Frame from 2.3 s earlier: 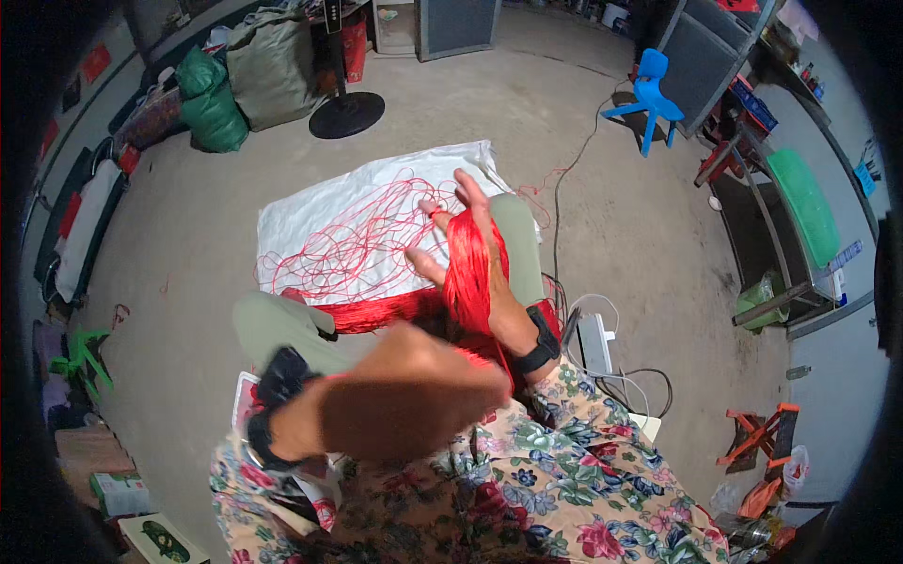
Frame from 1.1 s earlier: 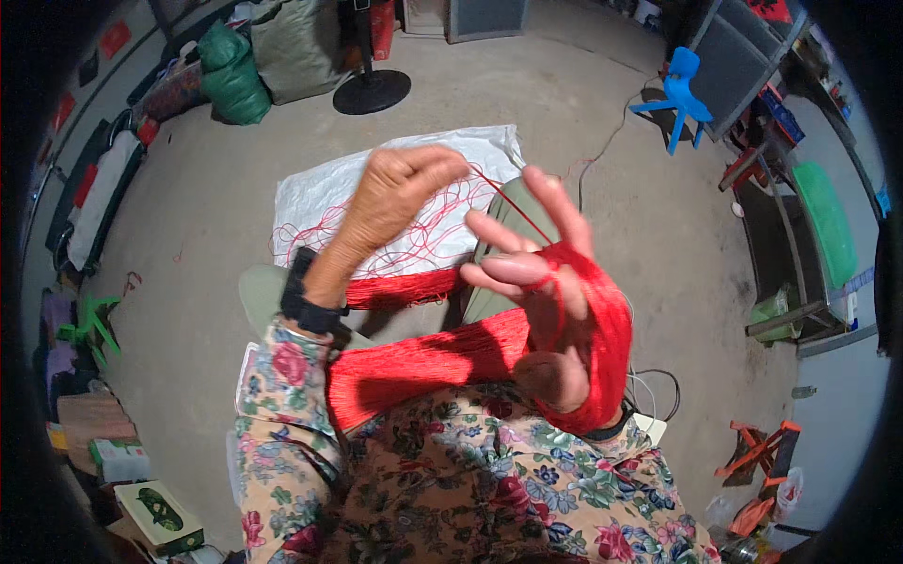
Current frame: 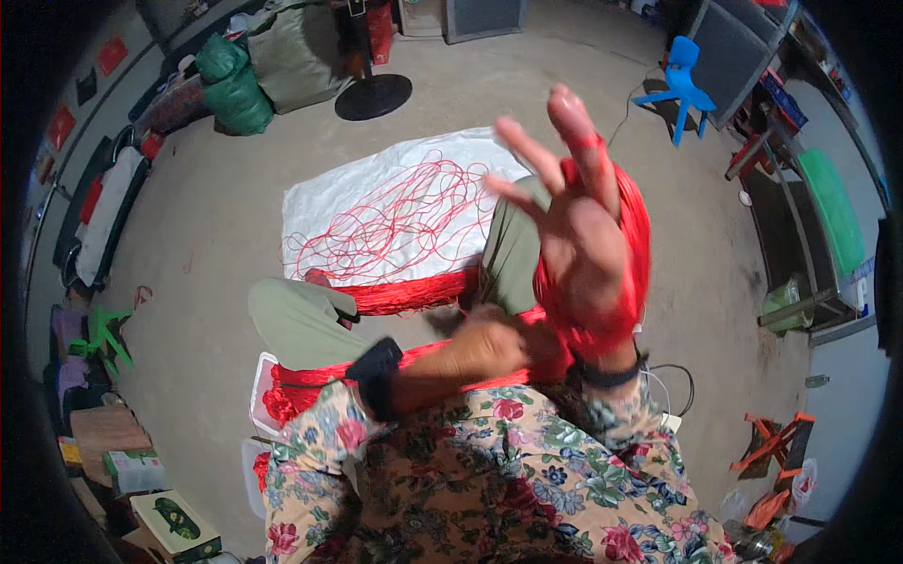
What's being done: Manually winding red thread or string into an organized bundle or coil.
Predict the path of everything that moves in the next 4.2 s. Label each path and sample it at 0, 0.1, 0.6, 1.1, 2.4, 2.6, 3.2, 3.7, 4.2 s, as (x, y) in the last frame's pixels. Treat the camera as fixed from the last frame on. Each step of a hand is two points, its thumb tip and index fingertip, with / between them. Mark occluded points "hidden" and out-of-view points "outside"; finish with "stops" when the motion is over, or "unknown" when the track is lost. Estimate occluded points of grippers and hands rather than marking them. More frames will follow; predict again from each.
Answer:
coil of red thread: (621, 261) (574, 228) (562, 346) (535, 255) (568, 342) (570, 344) (554, 234) (547, 343) (573, 320)
left hand: (512, 354)/(537, 347) (537, 403)/(555, 395) (444, 181)/(449, 172) (517, 411)/(528, 405) (475, 174)/(471, 174) (463, 182)/(459, 182) (533, 368)/(539, 361) (451, 201)/(447, 194) (525, 318)/(533, 289)
right hand: (589, 206)/(569, 103) (500, 180)/(525, 116) (446, 381)/(445, 287) (467, 229)/(479, 170) (469, 345)/(476, 270) (479, 341)/(480, 266) (481, 182)/(502, 123) (447, 352)/(492, 227) (468, 329)/(478, 216)

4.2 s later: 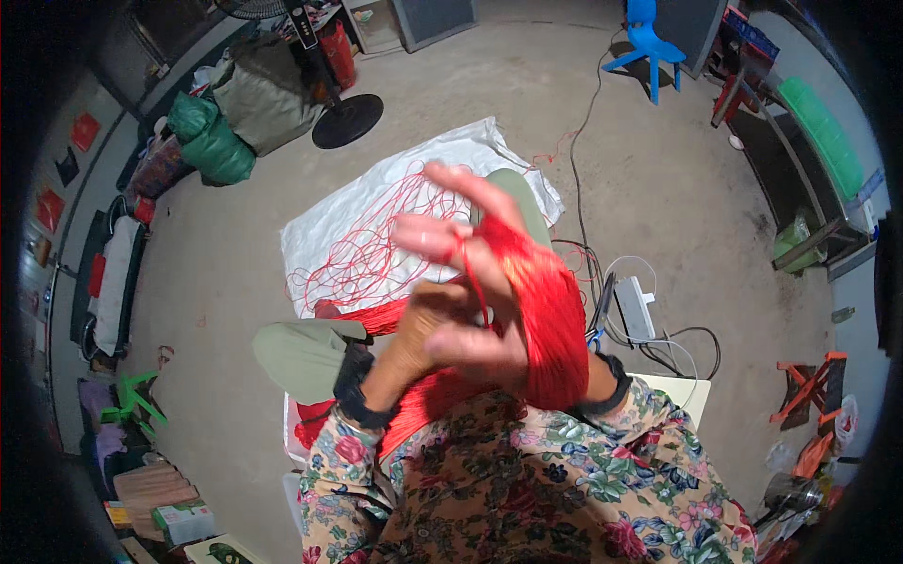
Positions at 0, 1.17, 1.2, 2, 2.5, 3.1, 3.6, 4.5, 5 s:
coil of red thread: (549, 317) (522, 365) (522, 360) (522, 308) (495, 316) (515, 362) (543, 281) (498, 307) (432, 205)
left hand: (510, 320)/(513, 288) (436, 266)/(442, 259) (448, 277)/(454, 269) (507, 388)/(522, 371) (503, 427)/(522, 402) (413, 278)/(413, 274) (488, 327)/(491, 321) (405, 253)/(408, 244) (442, 343)/(445, 327)
right hand: (423, 351)/(413, 240) (433, 409)/(403, 324) (430, 400)/(401, 317) (421, 342)/(433, 201) (428, 315)/(419, 262) (438, 384)/(434, 279) (451, 265)/(434, 189) (418, 332)/(403, 260) (331, 218)/(322, 136)

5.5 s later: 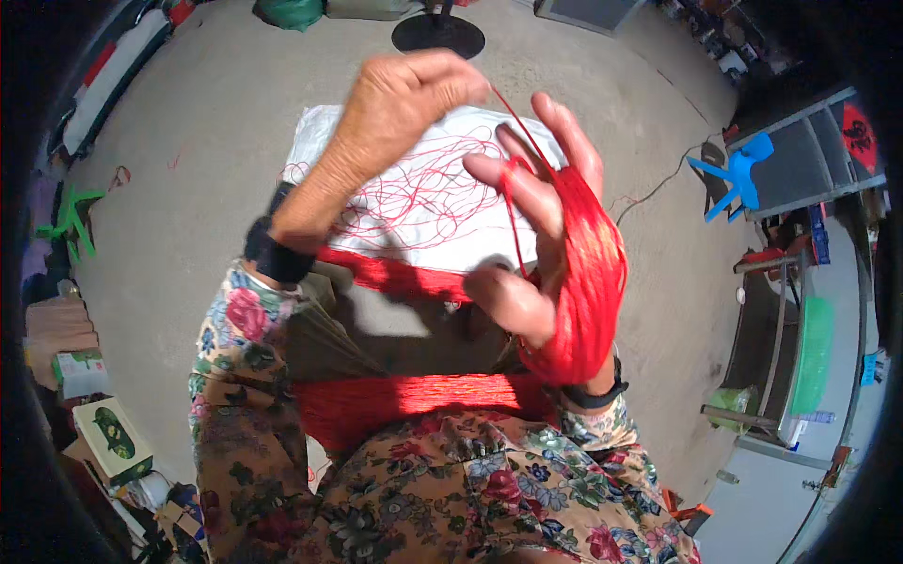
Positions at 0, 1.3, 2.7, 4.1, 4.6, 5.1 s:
coil of red thread: (586, 279) (609, 233) (586, 249) (535, 262) (509, 280) (502, 274)
left hand: (476, 92)/(476, 99) (538, 344)/(547, 316) (492, 246)/(517, 163) (455, 245)/(468, 246) (425, 291)/(448, 282) (437, 270)/(464, 267)
right hand: (460, 290)/(481, 159) (697, 156)/(669, 92) (669, 190)/(614, 123) (536, 226)/(443, 201) (496, 284)/(456, 291) (502, 287)/(462, 300)

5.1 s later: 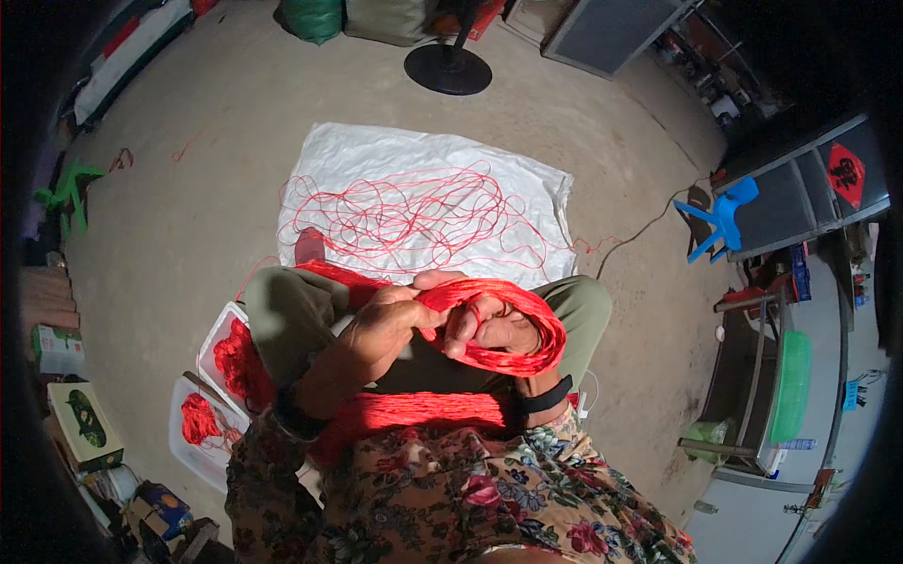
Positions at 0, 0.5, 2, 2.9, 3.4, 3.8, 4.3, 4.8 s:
coil of red thread: (494, 324) (491, 323) (407, 286) (336, 239) (417, 295) (437, 257) (442, 204) (447, 151)
left hand: (439, 316)/(461, 313) (428, 339)/(440, 326) (395, 256)/(405, 249) (310, 174)/(304, 219) (452, 261)/(452, 262) (460, 207)/(462, 205) (461, 167)/(461, 154) (444, 135)/(434, 137)
right hand: (493, 338)/(459, 344) (498, 314)/(439, 296) (481, 327)/(463, 324) (579, 274)/(576, 262) (434, 297)/(416, 195) (464, 233)/(451, 226) (465, 152)/(474, 173) (489, 103)/(491, 123)

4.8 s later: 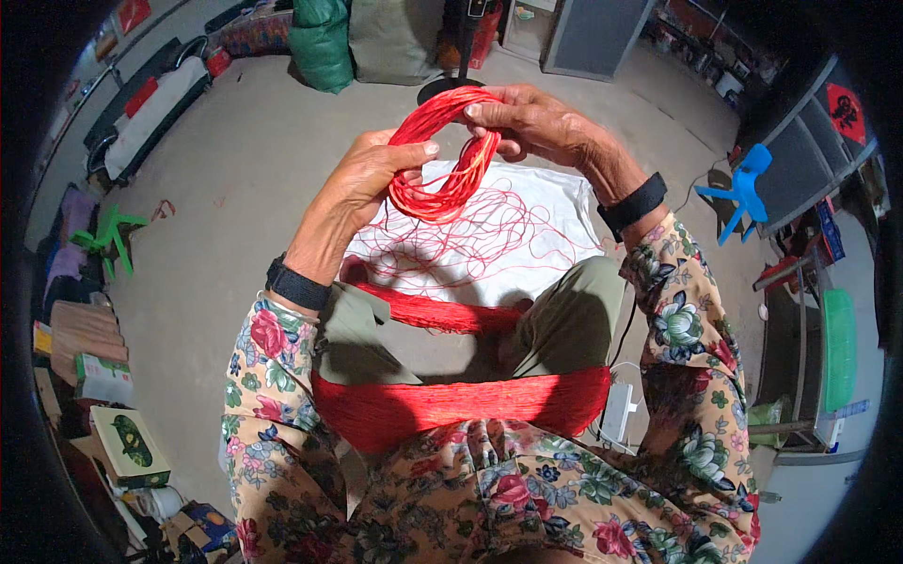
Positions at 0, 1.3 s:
coil of red thread: (443, 155) (448, 193)
left hand: (438, 143)/(432, 147) (387, 144)/(422, 189)
right hand: (466, 110)/(473, 127) (480, 141)/(499, 169)

